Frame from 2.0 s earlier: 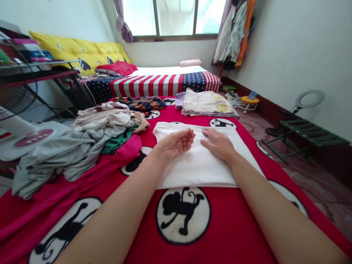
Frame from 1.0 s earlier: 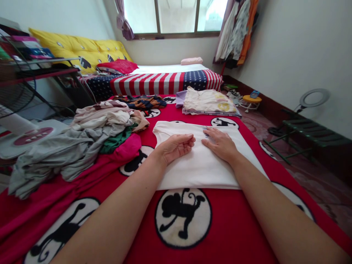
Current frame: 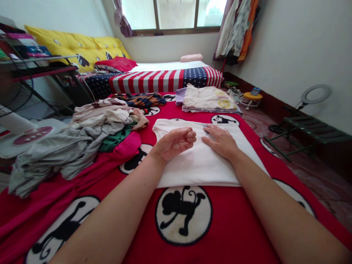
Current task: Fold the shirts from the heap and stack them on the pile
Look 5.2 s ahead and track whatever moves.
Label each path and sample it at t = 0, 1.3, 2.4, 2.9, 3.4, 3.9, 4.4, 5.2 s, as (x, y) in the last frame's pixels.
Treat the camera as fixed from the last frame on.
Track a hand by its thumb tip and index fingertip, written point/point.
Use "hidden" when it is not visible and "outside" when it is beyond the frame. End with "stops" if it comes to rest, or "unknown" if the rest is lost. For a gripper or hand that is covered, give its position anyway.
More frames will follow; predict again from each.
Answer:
white T-shirt: (205, 157) (205, 157) (204, 145) (207, 121) (208, 108) (209, 99) stops
left hand: (189, 131)/(189, 131) (188, 125)/(192, 127) (156, 127)/(157, 122) (161, 135)/(160, 127) (160, 136)/(162, 129) (161, 136)/(164, 131) (161, 136)/(164, 131) (107, 111)/(104, 99)
right hand: (203, 137)/(203, 129) (203, 138)/(202, 129) (242, 120)/(238, 117) unknown

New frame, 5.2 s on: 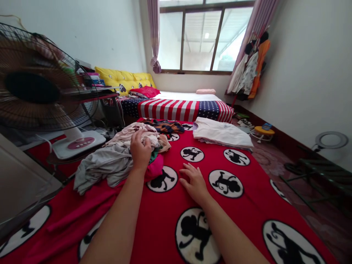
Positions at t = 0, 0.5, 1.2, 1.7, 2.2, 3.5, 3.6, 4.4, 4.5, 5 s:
light pink T-shirt: (129, 133) (138, 131) (183, 135) (186, 168) (194, 166) (210, 171) (210, 171) (195, 166) (192, 171) (195, 172)
left hand: (149, 139)/(148, 131) (145, 135)/(141, 132) unknown
right hand: (181, 179)/(178, 172) (181, 178)/(179, 172) (203, 163)/(205, 152) (210, 161)/(207, 161) (251, 166)/(256, 160) (257, 165)/(254, 167) (252, 163)/(252, 166) (236, 158)/(239, 158) (225, 159)/(233, 156) (227, 162)/(233, 157)

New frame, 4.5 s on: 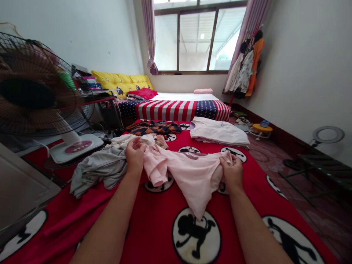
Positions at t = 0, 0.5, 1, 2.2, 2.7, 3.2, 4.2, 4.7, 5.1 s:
light pink T-shirt: (190, 170) (193, 170) (192, 169) (199, 180) (197, 182) (198, 183) (197, 181) (198, 181) (204, 186)
bunch of grey, cream and green clothes: (107, 161) (107, 161) (107, 161) (128, 141) (109, 147) (105, 142) stops
magenta garment: (107, 193) (107, 193) (107, 193) (107, 193) (107, 193) (121, 192) (108, 168) (113, 172) (117, 165)
left hand: (146, 142)/(144, 137) (185, 189)/(194, 171) (189, 159)/(197, 162) (138, 128)/(137, 123) (130, 142)/(131, 136) (152, 177)/(160, 160) (103, 138)/(90, 129) (132, 142)/(124, 136) (177, 177)/(187, 163)
right hand: (222, 157)/(229, 154) (223, 160)/(229, 154) (227, 156)/(230, 154) (228, 157)/(227, 161) (227, 157)/(224, 157) (226, 158)/(224, 160) (223, 160)/(223, 160) (224, 159)/(223, 160) (225, 158)/(223, 157)

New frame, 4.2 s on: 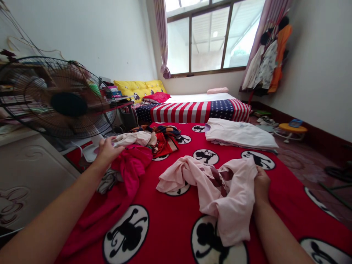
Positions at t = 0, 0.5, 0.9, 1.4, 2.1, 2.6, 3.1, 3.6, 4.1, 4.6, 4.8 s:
light pink T-shirt: (216, 187) (216, 188) (224, 193) (228, 190) (206, 167) (202, 165) (209, 173) (217, 182) (207, 194) (196, 180) (197, 183)
magenta garment: (129, 169) (133, 173) (139, 167) stops
left hand: (125, 141)/(115, 132) (149, 145)/(142, 139) (195, 182)/(204, 168) (201, 159)/(203, 161) (192, 159)/(187, 155) (195, 168)/(191, 167) (172, 142)/(169, 142) (199, 211)/(198, 212) (208, 176)/(209, 167) (158, 148)/(154, 141) (171, 153)/(172, 147)
right hand: (246, 165)/(245, 166) (247, 165)/(246, 165) (248, 164)/(245, 162) (254, 163)/(249, 161) (226, 167)/(233, 157) (222, 175)/(222, 175) unknown

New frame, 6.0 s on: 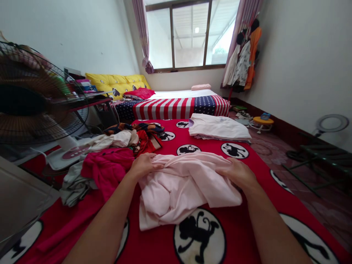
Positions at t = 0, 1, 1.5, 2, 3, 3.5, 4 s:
light pink T-shirt: (184, 183) (181, 183) (197, 188) (193, 165) (183, 169) (190, 197) (188, 206)
left hand: (162, 165)/(157, 157) (160, 171)/(159, 156) (124, 152)/(138, 157) (142, 118)/(147, 124) (161, 198)/(163, 174) (128, 195)/(135, 177) (106, 247)/(117, 246)

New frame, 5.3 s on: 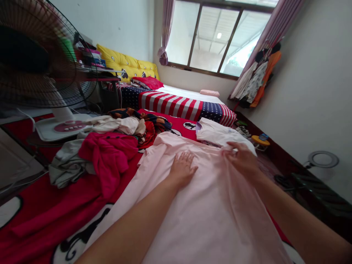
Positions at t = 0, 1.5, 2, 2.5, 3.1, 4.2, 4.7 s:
light pink T-shirt: (195, 202) (197, 209) (199, 210) (197, 199) (199, 197) (191, 196) (189, 194)
right hand: (225, 153)/(225, 145) (257, 223)/(258, 206) (276, 240)/(272, 238) (223, 148)/(224, 150) (215, 148)/(217, 142) (199, 165)/(200, 158) (199, 165)/(200, 158)

